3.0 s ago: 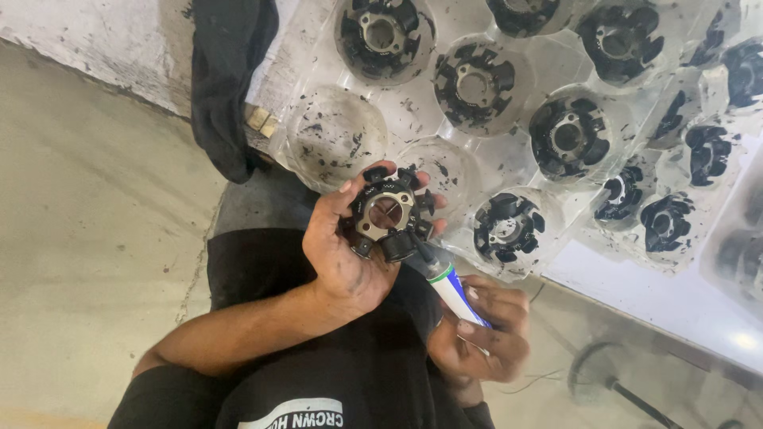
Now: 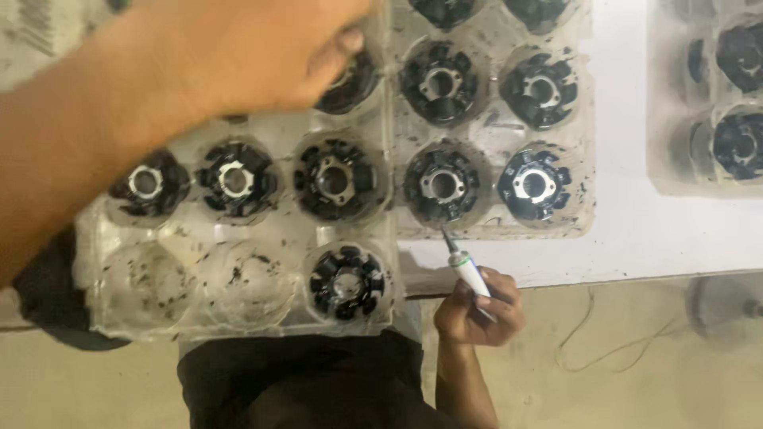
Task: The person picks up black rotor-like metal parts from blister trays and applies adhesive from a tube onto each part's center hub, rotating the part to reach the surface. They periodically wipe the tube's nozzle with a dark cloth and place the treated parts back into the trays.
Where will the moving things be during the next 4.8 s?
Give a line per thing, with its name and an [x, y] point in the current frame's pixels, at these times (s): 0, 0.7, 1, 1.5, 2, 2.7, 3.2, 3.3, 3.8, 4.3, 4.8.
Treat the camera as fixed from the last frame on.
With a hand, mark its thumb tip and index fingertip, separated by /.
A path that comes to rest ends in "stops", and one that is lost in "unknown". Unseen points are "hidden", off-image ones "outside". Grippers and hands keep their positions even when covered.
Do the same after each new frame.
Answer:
white and blue adhesive tube: [470, 274] [560, 236] [571, 260] [474, 284] [448, 307] [464, 313] [467, 317] [467, 317] [471, 308] [470, 315] [465, 311]
black rotor part: [347, 282] [347, 282] [429, 191] [344, 220] [379, 249] [398, 251] [398, 250] [396, 252] [378, 247] [389, 250] [385, 244]
right hand: [463, 280]/[486, 297] [565, 251]/[584, 256] [572, 272]/[596, 275] [469, 296]/[507, 304] [447, 300]/[481, 332] [465, 305]/[491, 336] [467, 304]/[495, 339] [467, 306]/[496, 341] [468, 302]/[510, 332] [475, 308]/[501, 337] [460, 303]/[493, 335]

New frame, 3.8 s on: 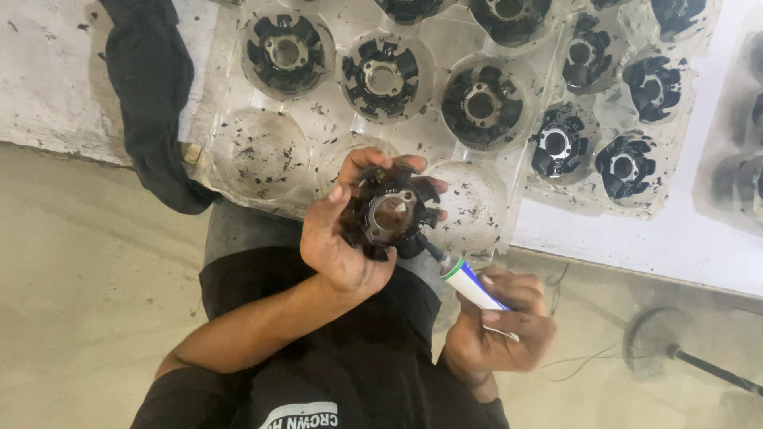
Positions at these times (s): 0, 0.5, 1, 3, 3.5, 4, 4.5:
white and blue adhesive tube: [470, 286] [466, 293] [461, 288] [410, 351] [435, 297] [484, 246] [383, 251]
left hand: [338, 189]/[385, 169] [347, 180]/[394, 171] [348, 174]/[395, 170] unknown
right hand: [466, 280]/[502, 313] [471, 287]/[490, 317] [458, 280]/[483, 314] [410, 364]/[420, 366] [433, 301]/[446, 324] [484, 248]/[492, 265] [384, 264]/[421, 277]

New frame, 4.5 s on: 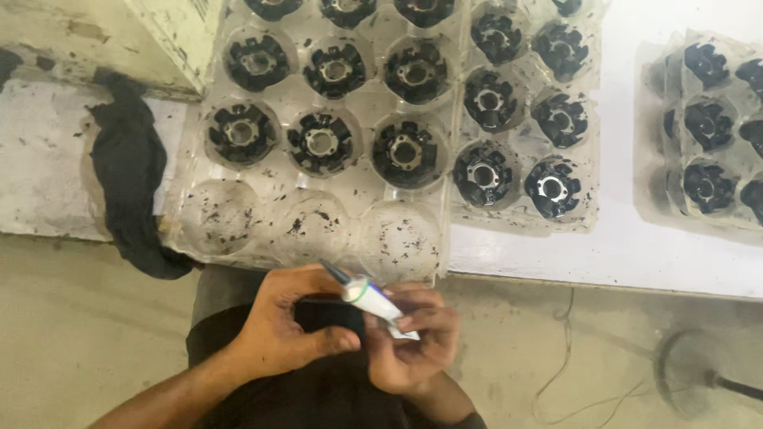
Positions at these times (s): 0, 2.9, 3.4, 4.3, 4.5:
partly filled clear blister tray: [331, 77] [331, 77] [331, 77] [331, 77] [335, 120]
full clear blister tray: [513, 72] [513, 72] [513, 72] [501, 103] [465, 158]
left hand: [354, 332]/[357, 286] [427, 350]/[389, 336] [400, 334]/[365, 335] [424, 355]/[408, 367] [426, 352]/[382, 353]
right hand: [377, 314]/[414, 323] [580, 75]/[580, 55] unknown

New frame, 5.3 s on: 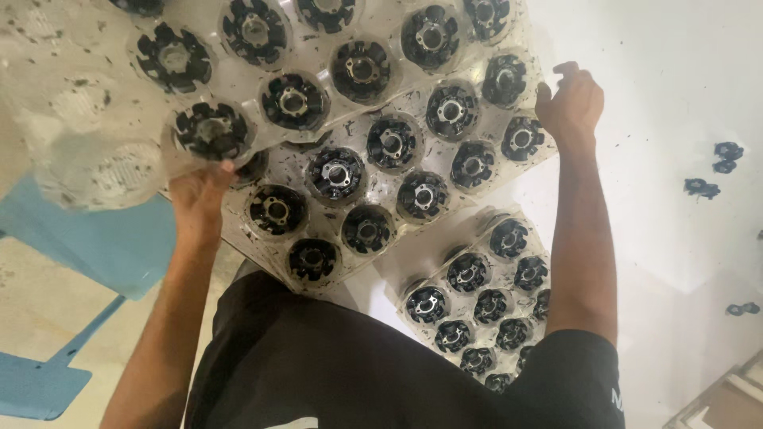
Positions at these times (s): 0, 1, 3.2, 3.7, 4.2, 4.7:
partly filled clear blister tray: [250, 36] [239, 59] stops
full clear blister tray: [393, 144] [426, 170] [448, 185] [441, 161] [424, 153] [418, 166]
left hand: [228, 161]/[175, 122] [296, 260]/[288, 260] [184, 245]/[151, 238] [319, 261]/[305, 249] [295, 242]/[275, 222] [245, 178]/[239, 135]
right hand: [542, 79]/[557, 67] [556, 56]/[554, 73] [576, 2]/[580, 2] [557, 53]/[564, 55] [585, 62]/[594, 61] [644, 168]/[635, 172]

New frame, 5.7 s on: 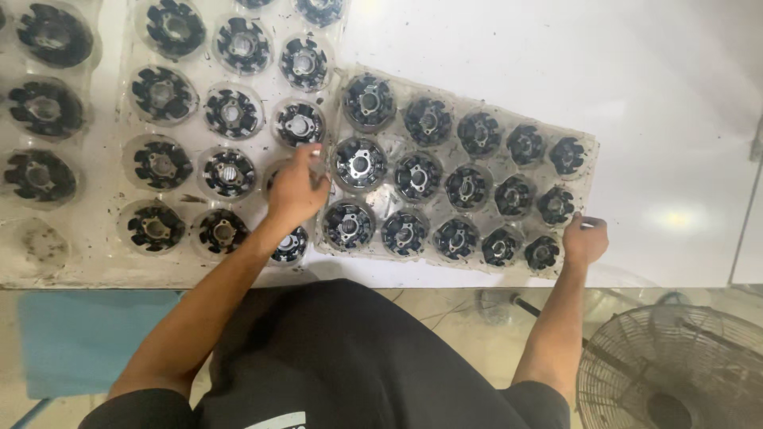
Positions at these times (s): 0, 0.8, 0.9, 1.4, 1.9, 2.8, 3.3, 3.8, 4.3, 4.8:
partly filled clear blister tray: [45, 110] [45, 110] [45, 110] [45, 110] [45, 110] [146, 61] [191, 46] [221, 66] [209, 110] [32, 93]
full clear blister tray: [467, 187] [461, 184] [463, 182] [471, 183] [479, 179] [448, 185] stops
full clear blister tray: [232, 113] [232, 113] [232, 113] [232, 113] [232, 113] [291, 100] [302, 96] [277, 108] stops
left hand: [324, 181]/[315, 149] [320, 181]/[312, 179] [320, 184]/[309, 184] [355, 159]/[356, 173] [366, 148]/[373, 148] [182, 182]/[173, 167] [124, 184]/[112, 170] [57, 185]/[32, 163] [97, 235]/[79, 220] outside
right hand: [578, 207]/[587, 216] [566, 231]/[580, 234] [555, 225]/[565, 226] [357, 236]/[377, 227] [388, 221]/[393, 220] [334, 199]/[334, 188] [334, 185]/[329, 171] [292, 205]/[289, 190] [250, 261]/[247, 248] [178, 293]/[183, 283]

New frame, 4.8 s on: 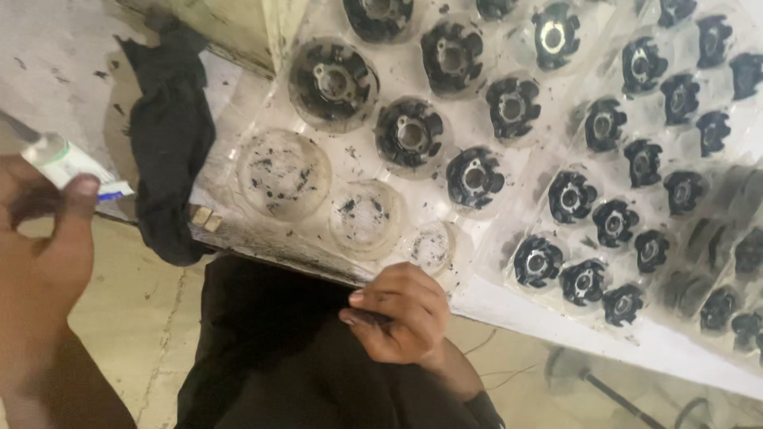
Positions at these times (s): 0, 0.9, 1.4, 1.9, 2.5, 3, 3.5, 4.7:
white and blue adhesive tube: [69, 168] [363, 265] [336, 276] [323, 284] [301, 257] [300, 264] [311, 250] [351, 254]
dark cloth: [170, 133] [208, 97] [205, 68] [239, 116] [292, 174] [289, 197] [264, 150] [248, 157]
left hand: [92, 178]/[75, 177] [210, 67]/[248, 59] [186, 21]/outside [196, 76]/[213, 73] [271, 183]/[273, 150] [291, 202]/[289, 185] [219, 132]/[152, 61] [269, 217]/[282, 210]
right hand: [341, 302]/[361, 296] [370, 242]/[381, 221] [343, 248]/[352, 230] [336, 228]/[342, 207] [316, 203]/[321, 191] [311, 220]/[315, 212] [327, 214]/[324, 200] [373, 230]/[370, 218]

